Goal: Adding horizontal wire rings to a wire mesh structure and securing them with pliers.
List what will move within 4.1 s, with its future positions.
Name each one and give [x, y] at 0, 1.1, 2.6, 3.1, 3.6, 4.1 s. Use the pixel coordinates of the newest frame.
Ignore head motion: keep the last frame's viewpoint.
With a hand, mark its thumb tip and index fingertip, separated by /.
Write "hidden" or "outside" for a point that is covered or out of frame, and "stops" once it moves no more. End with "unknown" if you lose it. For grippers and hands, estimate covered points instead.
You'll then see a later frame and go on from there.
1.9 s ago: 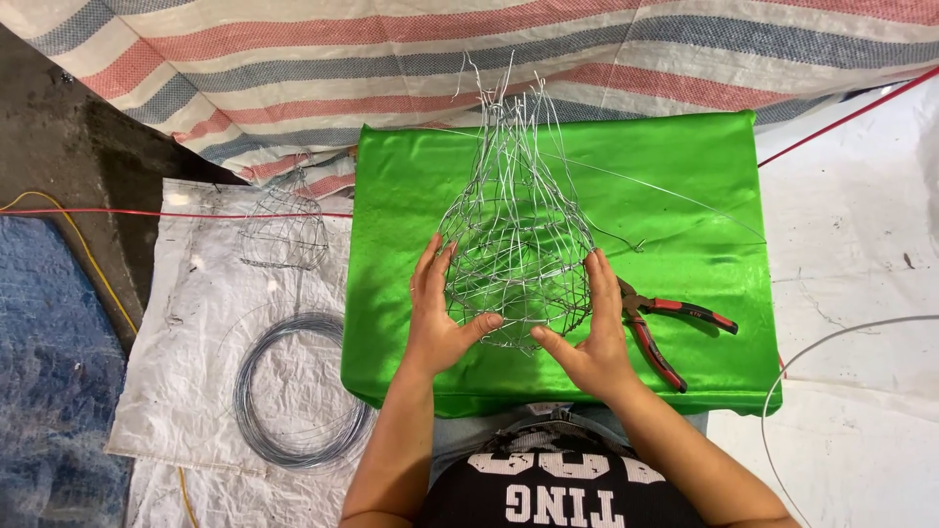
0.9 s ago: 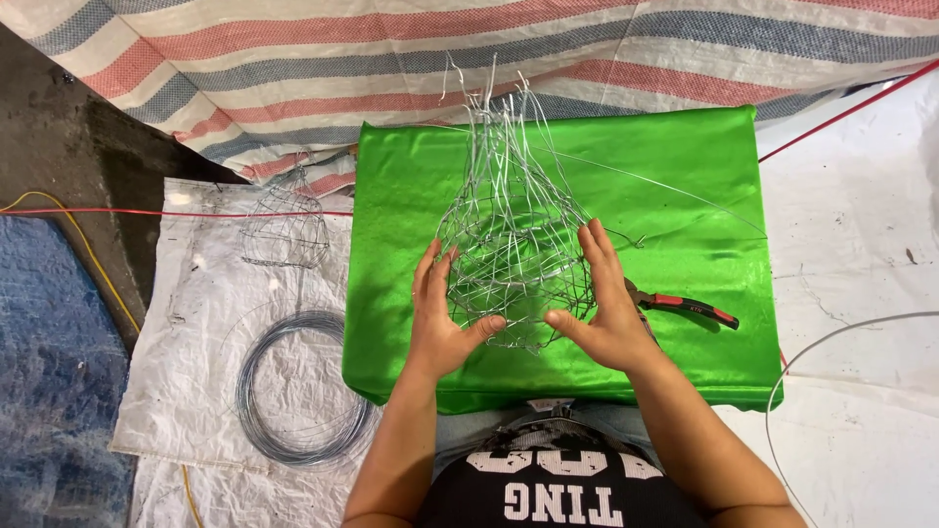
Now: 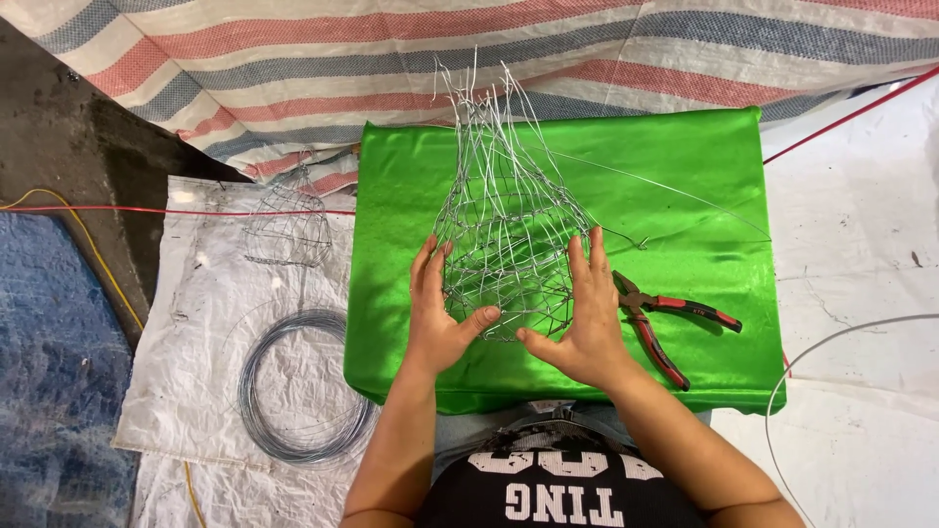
teardrop-shaped wire mesh cage: [506, 232] [525, 253] [523, 281] stops
left hand: [502, 308]/[449, 241] [530, 344]/[476, 270] [533, 366]/[499, 315] [491, 337]/[461, 294] [556, 347]/[511, 202] [570, 322]/[558, 232]
right hand: [516, 335]/[575, 234] [531, 317]/[593, 240] [547, 329]/[570, 287] [541, 341]/[593, 279] [515, 328]/[578, 239] [513, 326]/[556, 265]

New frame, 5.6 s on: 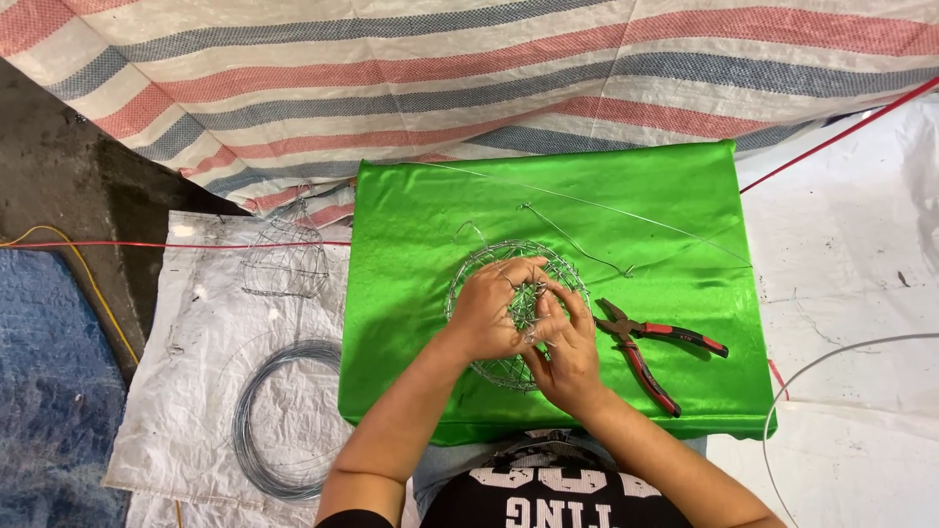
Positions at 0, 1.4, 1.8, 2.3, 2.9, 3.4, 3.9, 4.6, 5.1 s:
teardrop-shaped wire mesh cage: [518, 309] [521, 309] [516, 298] [513, 295] [529, 305] [523, 310] [517, 310] [488, 297] [504, 310]
left hand: [564, 334]/[545, 290] [557, 286]/[532, 304] [496, 242]/[500, 274] [382, 240]/[409, 273] [446, 265]/[463, 277] [466, 259]/[477, 261] [482, 262]/[486, 218] [499, 262]/[476, 212] [521, 339]/[453, 220]
right hand: [514, 339]/[535, 297] [516, 341]/[541, 302] [572, 337]/[617, 281] [644, 328]/[588, 276] [678, 313]/[584, 277] [627, 321]/[580, 283] [614, 330]/[569, 290] [545, 331]/[589, 266] [488, 335]/[525, 255]

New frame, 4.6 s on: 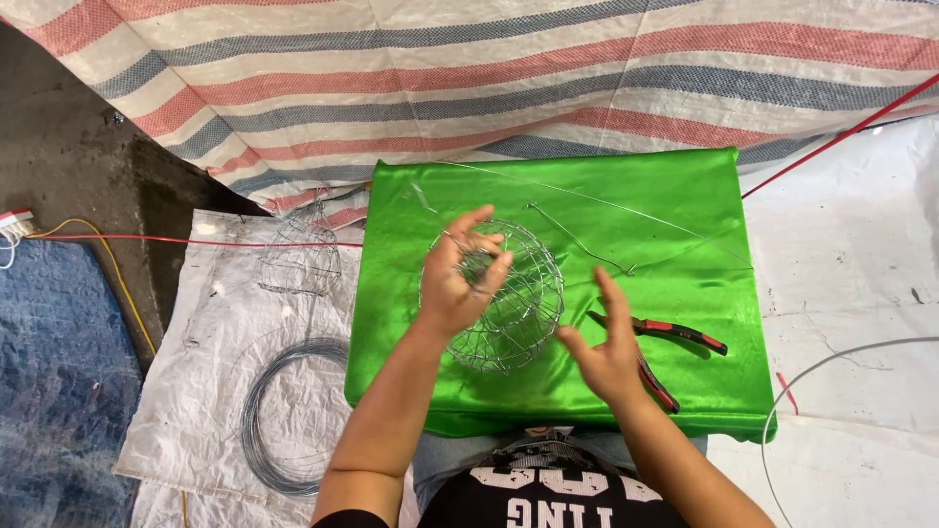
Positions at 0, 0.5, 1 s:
teardrop-shaped wire mesh cage: [496, 293] [511, 307] [505, 312]
left hand: [507, 259]/[486, 211] [527, 335]/[464, 218] [535, 339]/[530, 254]
right hand: [551, 331]/[595, 269] [495, 333]/[533, 256] [504, 331]/[528, 275]

